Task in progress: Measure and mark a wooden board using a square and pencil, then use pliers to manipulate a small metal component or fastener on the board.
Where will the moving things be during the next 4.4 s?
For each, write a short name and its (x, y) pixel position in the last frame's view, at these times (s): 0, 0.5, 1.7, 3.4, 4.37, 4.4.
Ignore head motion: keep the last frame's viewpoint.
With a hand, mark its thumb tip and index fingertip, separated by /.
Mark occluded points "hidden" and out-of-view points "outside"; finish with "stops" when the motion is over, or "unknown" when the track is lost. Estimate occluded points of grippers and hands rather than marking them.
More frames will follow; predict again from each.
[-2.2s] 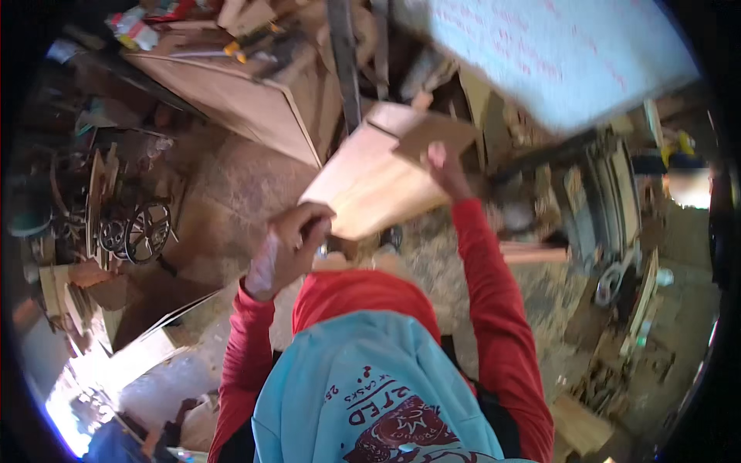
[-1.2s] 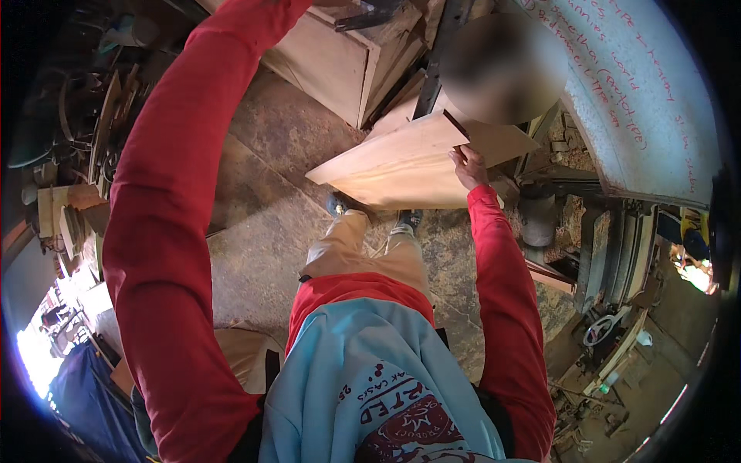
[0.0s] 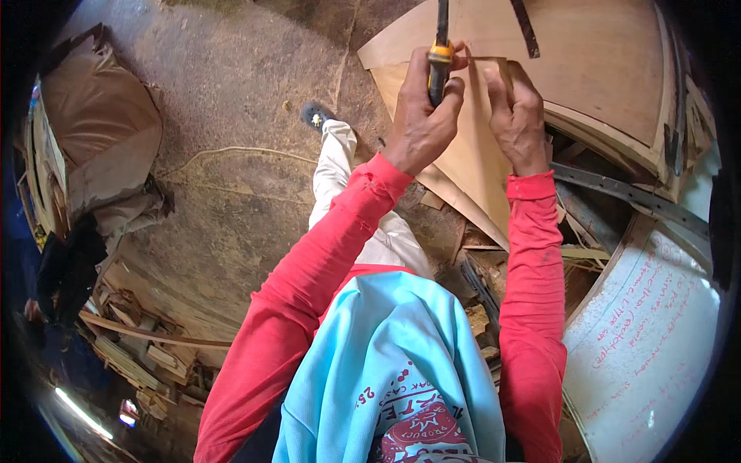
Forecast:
wooden board with attached plywood strip: (465, 116) (436, 89) (428, 60) (457, 54) (452, 58) (444, 52)
yellow and black pliers: (440, 54) (394, 45) (369, 0) (411, 27) outside outside
left hand: (456, 80)/(456, 53) (402, 66)/(399, 65) (354, 12)/outside (421, 49)/(413, 47) (380, 19)/(369, 2) (380, 18)/(368, 1)
right hand: (486, 73)/(489, 71) (458, 35)/(468, 20) (447, 8)/outside (446, 15)/outside (469, 16)/(482, 21) (480, 17)/(478, 15)

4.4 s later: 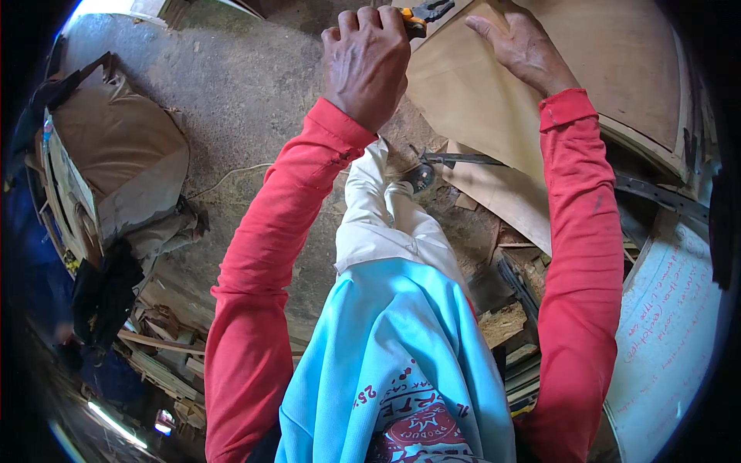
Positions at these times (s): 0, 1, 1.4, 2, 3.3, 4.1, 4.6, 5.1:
wooden board with attached plywood strip: (475, 75) (477, 84) (476, 75) (481, 73) (462, 79) (467, 79) (460, 81) (459, 79)
yellow and black pliers: (412, 20) (424, 28) (430, 48) (413, 65) (419, 38) (433, 57) (406, 35) (404, 33)
left hand: (403, 39)/(389, 22) (411, 47)/(404, 32) (450, 69)/(446, 76) (414, 85)/(400, 73) (429, 64)/(409, 63) (455, 68)/(454, 70) (392, 56)/(388, 41) (385, 57)/(383, 38)
right hand: (507, 39)/(502, 30) outside outside outside/(506, 1) outside outside outside/(479, 6) outside/(476, 4)

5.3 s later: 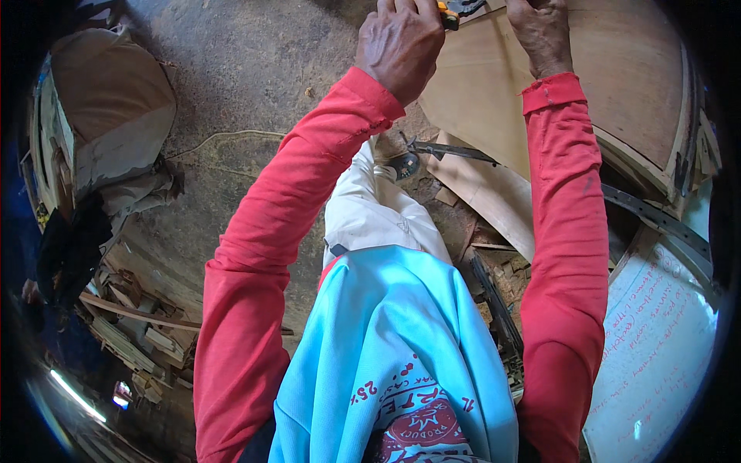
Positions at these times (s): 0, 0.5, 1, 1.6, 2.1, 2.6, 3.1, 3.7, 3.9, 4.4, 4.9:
wooden board with attached plywood strip: (483, 69) (489, 76) (491, 79) (488, 78) (485, 82) (504, 87) (514, 113) (513, 116) (512, 119) (506, 120) (513, 134)
yellow and black pliers: (446, 14) (465, 35) (457, 44) (459, 23) (459, 27) (516, 88) (482, 72) (481, 105) (480, 91) (479, 79) (479, 85)
left hand: (421, 34)/(425, 16) (481, 50)/(479, 58) (459, 62)/(446, 55) (431, 41)/(437, 24) (447, 48)/(431, 38) (524, 116)/(520, 111) (494, 92)/(485, 97) (493, 119)/(489, 125) (476, 117)/(464, 110) (460, 95)/(454, 78) (470, 101)/(453, 88)
right hand: outside/(516, 6) outside/(513, 2) outside outside/(529, 18) outside/(523, 20) (550, 20)/(553, 11) (565, 52)/(560, 68) (544, 68)/(545, 79) (548, 70)/(551, 87) (542, 70)/(540, 60) (584, 93)/(561, 92)

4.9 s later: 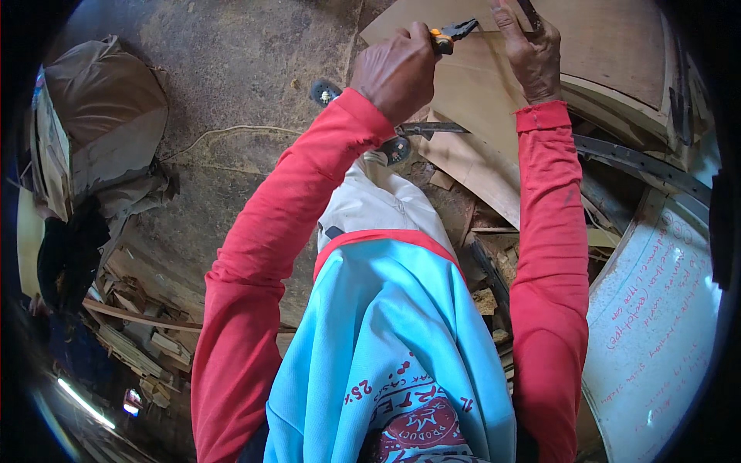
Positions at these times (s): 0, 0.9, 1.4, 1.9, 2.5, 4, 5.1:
wooden board with attached plywood strip: (475, 73) (486, 73) (476, 94) (463, 113) (455, 123) (450, 100) (429, 95)
yellow and black pliers: (440, 39) (477, 61) (454, 49) (464, 45) (458, 60) (489, 91) (435, 22)
left hand: (433, 57)/(413, 45) (492, 74)/(496, 82) (464, 62)/(450, 56) (483, 62)/(475, 76) (472, 78)/(470, 85) (486, 100)/(512, 119) (443, 45)/(421, 52)
right hand: (542, 17)/(519, 22) outside/(533, 32) outside/(513, 11) outside/(518, 20) (516, 9)/(512, 43) (557, 44)/(537, 37) outside

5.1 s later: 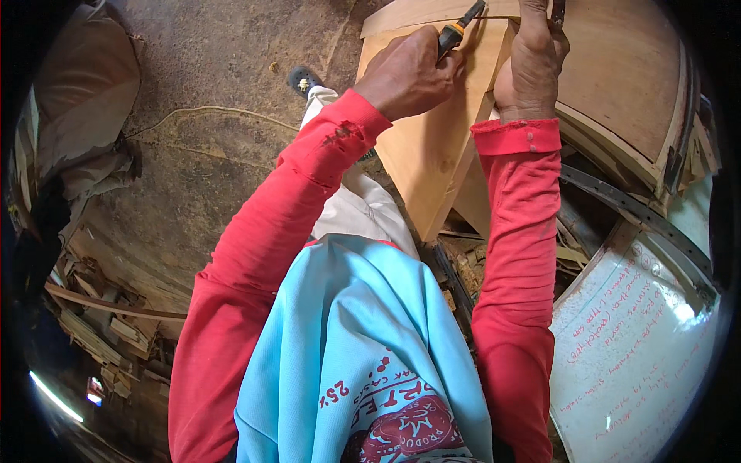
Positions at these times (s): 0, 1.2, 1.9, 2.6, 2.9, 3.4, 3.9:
wooden board with attached plywood strip: (438, 113) (442, 103) (442, 103) (442, 103) (470, 118) (477, 135) (436, 136)
yellow and black pliers: (453, 32) (456, 22) (460, 17) (369, 1) (421, 71) (463, 77) (397, 106)
left hand: (457, 59)/(429, 60) (454, 44)/(433, 40) (444, 33)/(437, 22) (385, 27)/(371, 25) (416, 85)/(404, 72) (432, 84)/(442, 71) (394, 122)/(393, 110)
right hand: outside/(532, 20) (600, 13)/(563, 28) outside/(532, 11) (480, 44)/(488, 30) (520, 76)/(525, 73) (502, 117)/(517, 100) (466, 159)/(472, 144)

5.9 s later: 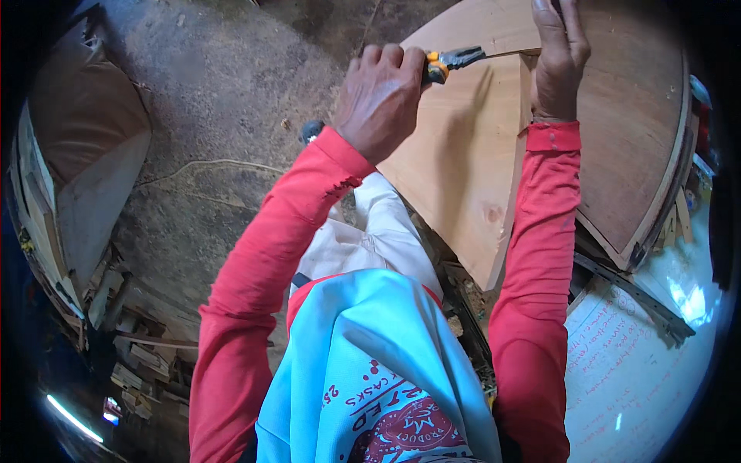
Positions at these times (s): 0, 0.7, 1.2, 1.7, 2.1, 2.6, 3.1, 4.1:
wooden board with attached plywood strip: (463, 133) (491, 146) (490, 148) (482, 143) (485, 146) (490, 141) (478, 140) (476, 144)
yellow and black pliers: (434, 66) (442, 61) (447, 74) (461, 83) (470, 96) (458, 79) (456, 75) (451, 66)
left hand: (439, 87)/(431, 67) (407, 79)/(415, 56) (453, 92)/(440, 77) (468, 108)/(465, 106) (487, 117)/(479, 128) (469, 102)/(455, 91) (458, 106)/(434, 103) (452, 83)/(432, 74)
right hand: (597, 34)/outside (549, 24)/outside (557, 24)/outside (599, 23)/outside (602, 20)/outside (549, 5)/outside outside outside

